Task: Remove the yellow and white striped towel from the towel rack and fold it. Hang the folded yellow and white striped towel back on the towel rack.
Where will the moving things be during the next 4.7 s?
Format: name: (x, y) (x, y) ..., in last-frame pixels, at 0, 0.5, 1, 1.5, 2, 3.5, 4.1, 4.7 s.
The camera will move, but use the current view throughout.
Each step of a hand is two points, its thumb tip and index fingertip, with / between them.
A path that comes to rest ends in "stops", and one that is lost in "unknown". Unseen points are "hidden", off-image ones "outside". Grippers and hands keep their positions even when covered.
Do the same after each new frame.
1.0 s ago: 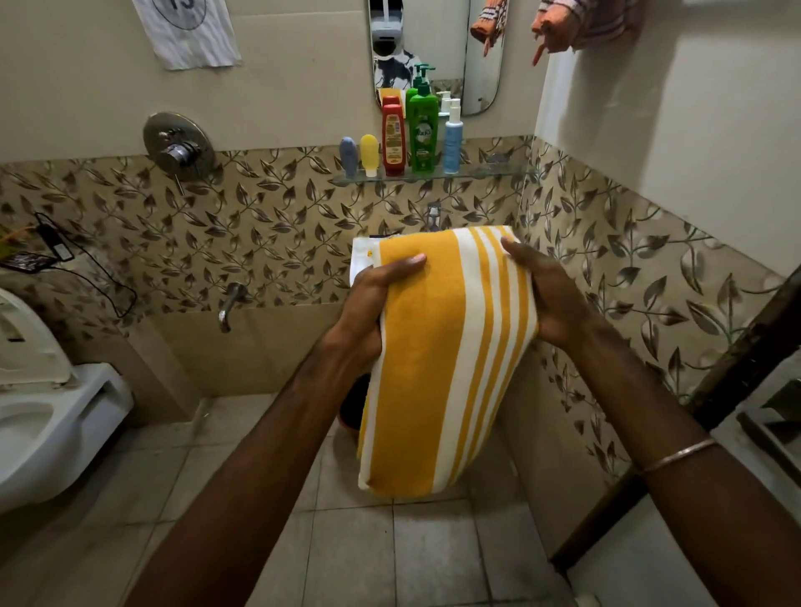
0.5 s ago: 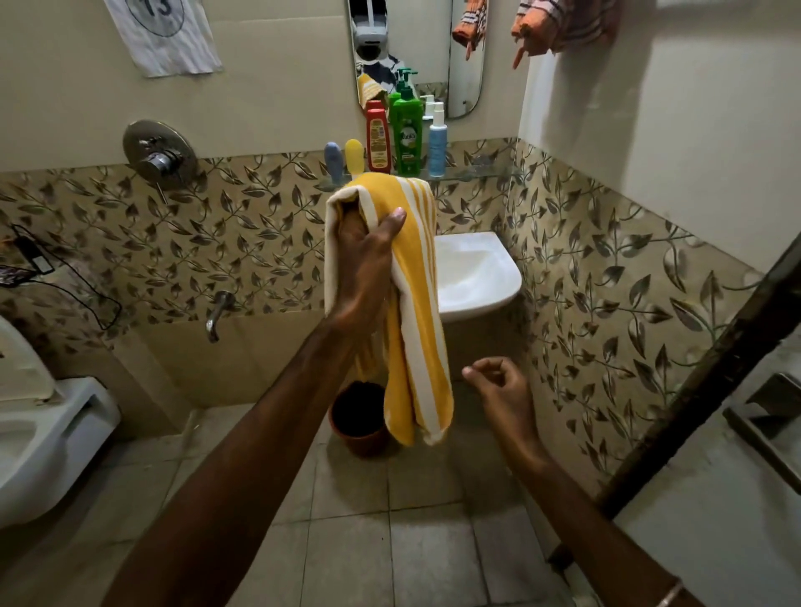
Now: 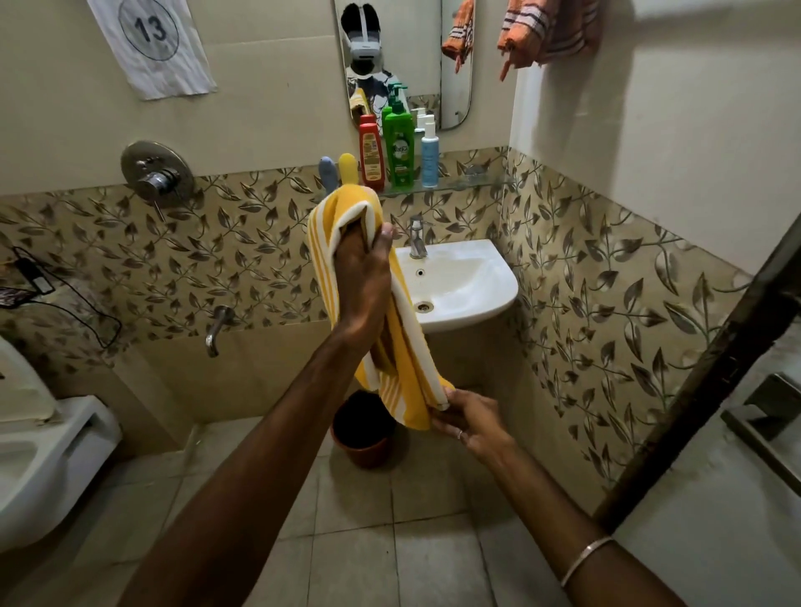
yellow and white striped towel: (386, 319) (371, 345) (416, 339) (468, 281) (523, 132) outside outside outside
left hand: (387, 220)/(388, 217) (347, 244)/(343, 235) (372, 222)/(374, 208) (448, 199)/(431, 164) (509, 27)/outside outside outside outside
right hand: (446, 397)/(444, 399) (493, 380)/(489, 378) (460, 243)/(458, 233) (516, 212)/(527, 183) (589, 14)/outside outside outside outside

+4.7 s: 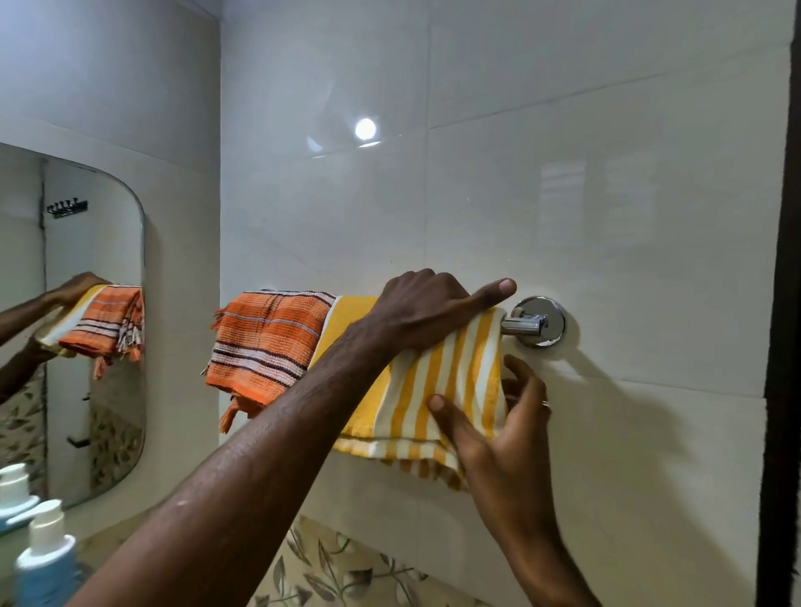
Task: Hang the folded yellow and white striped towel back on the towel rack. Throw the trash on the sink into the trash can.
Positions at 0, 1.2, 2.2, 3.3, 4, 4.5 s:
yellow and white striped towel: (419, 388) (373, 393) hidden hidden hidden hidden
left hand: (505, 285)/(445, 311) (232, 515)/(202, 489) outside outside outside unknown
right hand: (434, 400)/(493, 356) outside outside unknown

